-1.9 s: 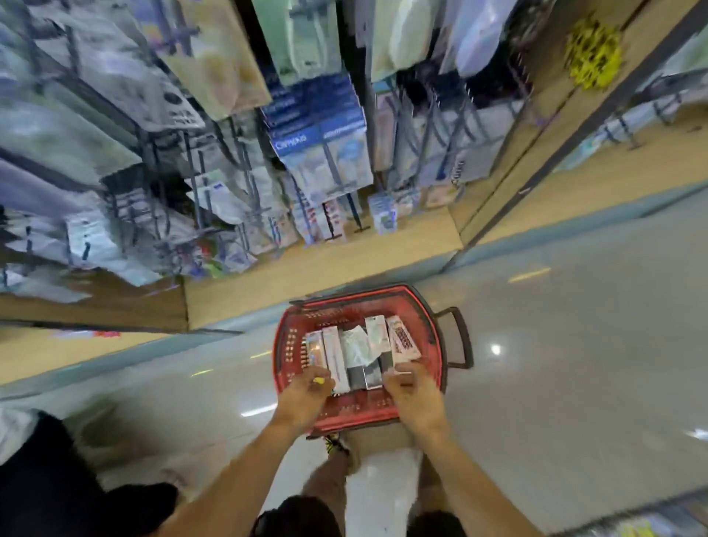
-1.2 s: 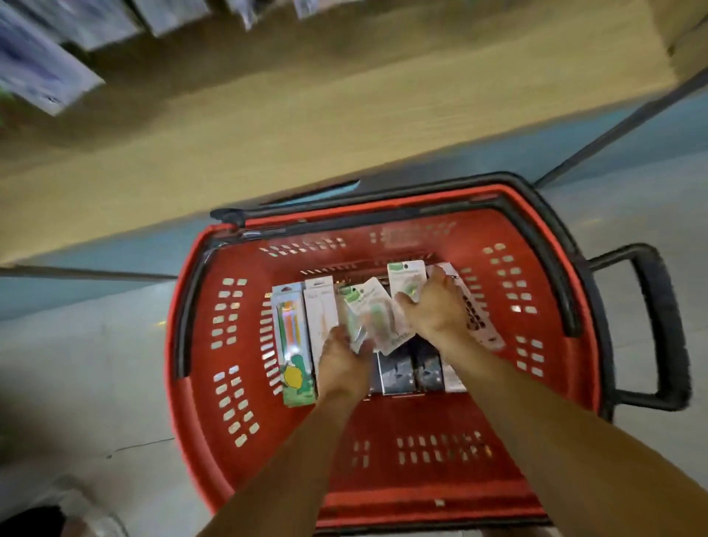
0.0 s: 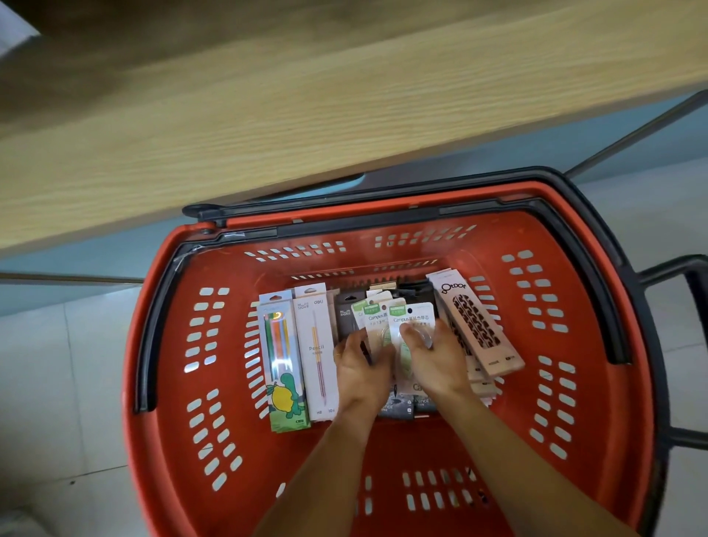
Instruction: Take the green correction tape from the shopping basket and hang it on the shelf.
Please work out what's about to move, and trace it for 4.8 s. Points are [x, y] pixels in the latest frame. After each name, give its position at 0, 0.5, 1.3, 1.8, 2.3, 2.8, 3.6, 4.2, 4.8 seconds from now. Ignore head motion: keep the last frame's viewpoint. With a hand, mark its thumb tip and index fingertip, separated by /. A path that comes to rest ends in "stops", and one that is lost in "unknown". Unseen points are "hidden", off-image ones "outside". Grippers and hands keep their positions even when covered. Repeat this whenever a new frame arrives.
green correction tape pack: [413, 343] [422, 379] hidden hidden hidden hidden hidden hidden hidden
green correction tape pack: [383, 330] [377, 375] hidden hidden hidden hidden hidden hidden hidden
green correction tape pack: [364, 324] [352, 361] hidden hidden hidden hidden hidden hidden hidden
left hand: [389, 346]/[371, 332] [391, 375]/[376, 356] unknown
right hand: [405, 325]/[413, 324] [413, 335]/[412, 341] unknown

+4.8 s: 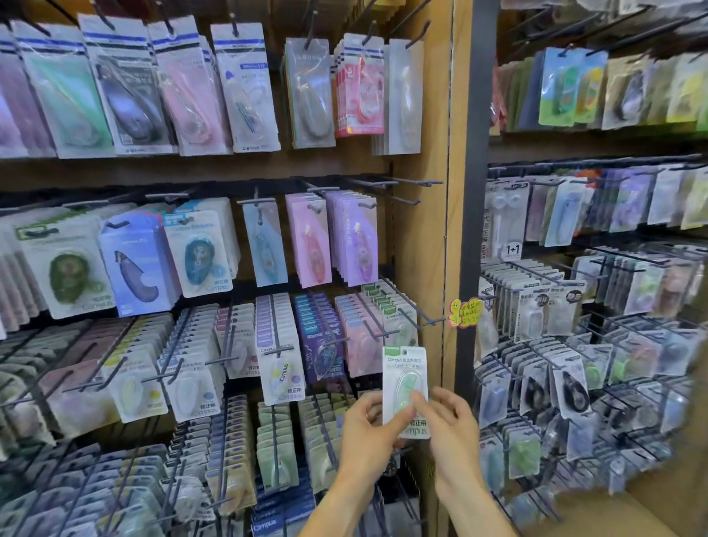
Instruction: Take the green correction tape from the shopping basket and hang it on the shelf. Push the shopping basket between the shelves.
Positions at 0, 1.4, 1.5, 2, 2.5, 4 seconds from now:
green correction tape pack: [406, 392] [395, 337] [395, 337] hidden hidden hidden
left hand: [413, 410]/[403, 398] [303, 524]/[304, 497] outside outside outside outside
right hand: [407, 392]/[425, 391] [360, 475]/[371, 464] outside outside outside unknown

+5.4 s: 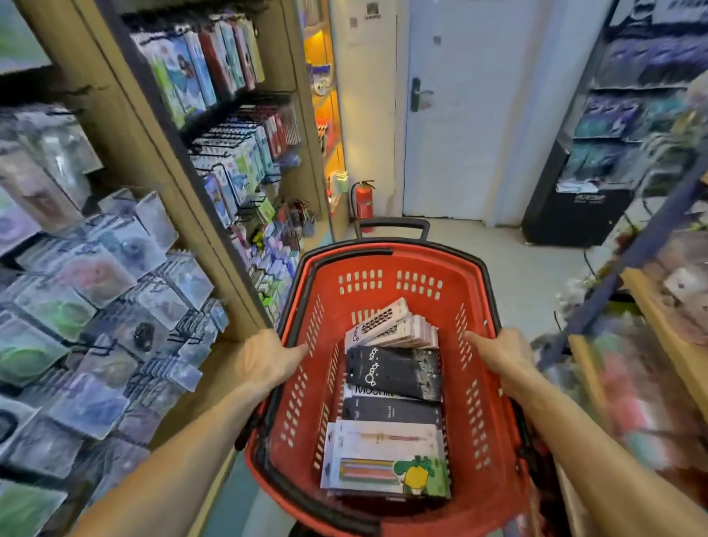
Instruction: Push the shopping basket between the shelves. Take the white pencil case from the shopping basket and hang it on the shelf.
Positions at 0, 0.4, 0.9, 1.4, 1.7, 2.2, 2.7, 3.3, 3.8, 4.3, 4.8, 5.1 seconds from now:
red shopping basket: [389, 393] [392, 277] [394, 207] [383, 188] [369, 203] [362, 255] [356, 273] [353, 280] stops
white DotDot pencil case: [377, 322] [377, 322] [377, 322] [377, 322] [377, 322] [377, 322] [377, 322] [377, 322] [349, 254] [347, 252] [343, 205] [328, 135]
white DotDot pencil case: hidden hidden hidden hidden hidden hidden hidden hidden hidden hidden [354, 224] [328, 161]
left hand: [308, 343]/[284, 358] [331, 244]/[314, 249] [352, 180]/[342, 179] [346, 165]/[336, 171] [337, 180]/[323, 187] [328, 244]/[324, 243] [323, 263]/[316, 261] [353, 253]/[348, 259] [350, 258]/[358, 268] [349, 259]/[356, 262] [350, 216]/[355, 223] [340, 149]/[331, 172]
right hand: [461, 330]/[478, 347] [441, 233]/[450, 242] [431, 173]/[438, 179] [406, 154]/[414, 159] [390, 179]/[395, 186] [381, 248]/[385, 251] [375, 264]/[379, 268] [360, 245]/[361, 248] [355, 260]/[359, 267] [349, 258]/[353, 263] [354, 215]/[352, 223] [340, 151]/[334, 155]

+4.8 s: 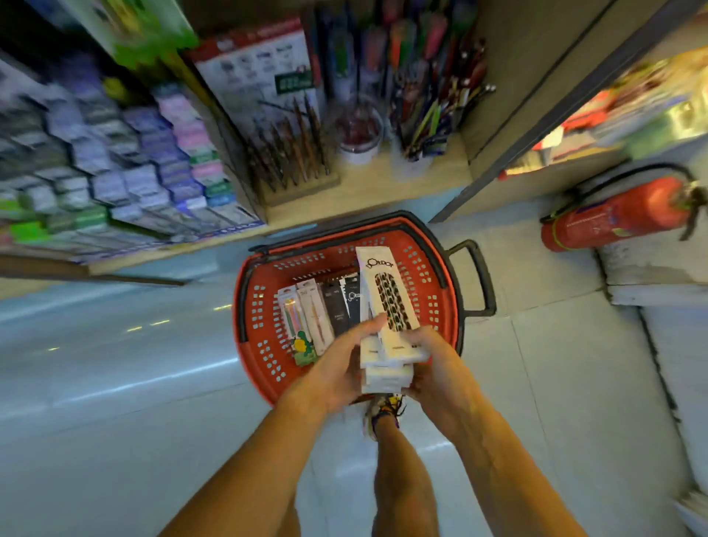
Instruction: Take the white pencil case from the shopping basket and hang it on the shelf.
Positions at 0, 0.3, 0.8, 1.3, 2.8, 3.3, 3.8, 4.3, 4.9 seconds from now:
white DotDot pencil case: [392, 303] [336, 213] hidden hidden hidden hidden hidden hidden hidden

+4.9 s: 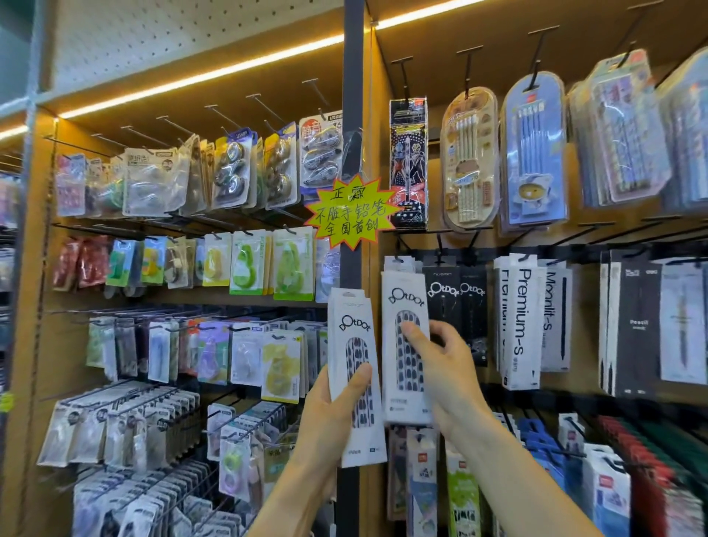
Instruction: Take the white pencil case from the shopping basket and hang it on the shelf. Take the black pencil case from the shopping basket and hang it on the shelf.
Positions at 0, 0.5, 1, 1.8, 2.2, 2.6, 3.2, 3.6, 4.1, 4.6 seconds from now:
white DotDot pencil case: [407, 348] [400, 317] [401, 294] hidden hidden hidden hidden hidden hidden hidden
white DotDot pencil case: [357, 380] [348, 376] [372, 378] [397, 315] [402, 314] hidden hidden hidden hidden hidden
white DotDot pencil case: hidden hidden [343, 351] [342, 374] [374, 368] [406, 318] [397, 303] [397, 307] [403, 310] hidden
left hand: [376, 371]/[369, 358] [360, 361]/[354, 349] [387, 370]/[372, 349] [346, 373]/[350, 366] [380, 370]/[377, 356] [413, 331]/[385, 306] [414, 331]/[390, 280] [414, 333]/[389, 289] [416, 342]/[402, 305] outside
right hand: [404, 325]/[412, 323] [403, 299]/[413, 299] [377, 332]/[377, 338] [387, 287]/[386, 296] [403, 309]/[419, 311] [403, 298]/[418, 279] [397, 282]/[411, 259] [398, 287]/[411, 269] [406, 306]/[420, 287] outside

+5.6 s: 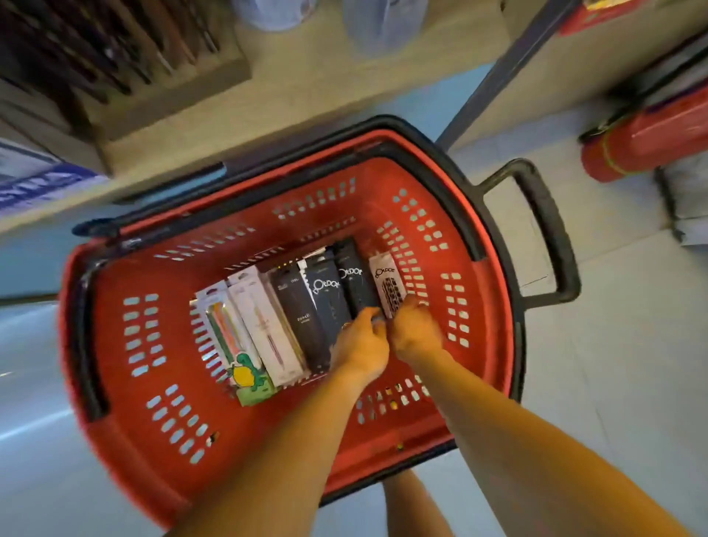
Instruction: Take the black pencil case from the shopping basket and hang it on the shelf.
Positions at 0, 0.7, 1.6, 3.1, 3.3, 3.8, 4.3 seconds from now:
white DotDot pencil case: [389, 288] [367, 285] [279, 326] [308, 327] [293, 327] hidden hidden
black DotDot pencil case: [329, 299] [317, 294] [363, 298] [341, 310] [332, 316] hidden hidden
left hand: [379, 317]/[379, 309] [346, 296]/[356, 305] [284, 328]/[274, 317] [314, 330]/[303, 318] [299, 333]/[292, 321] unknown
right hand: [389, 319]/[408, 307] [370, 313]/[378, 306] [366, 300]/[370, 298] [314, 322]/[343, 291] [309, 322]/[324, 302] unknown

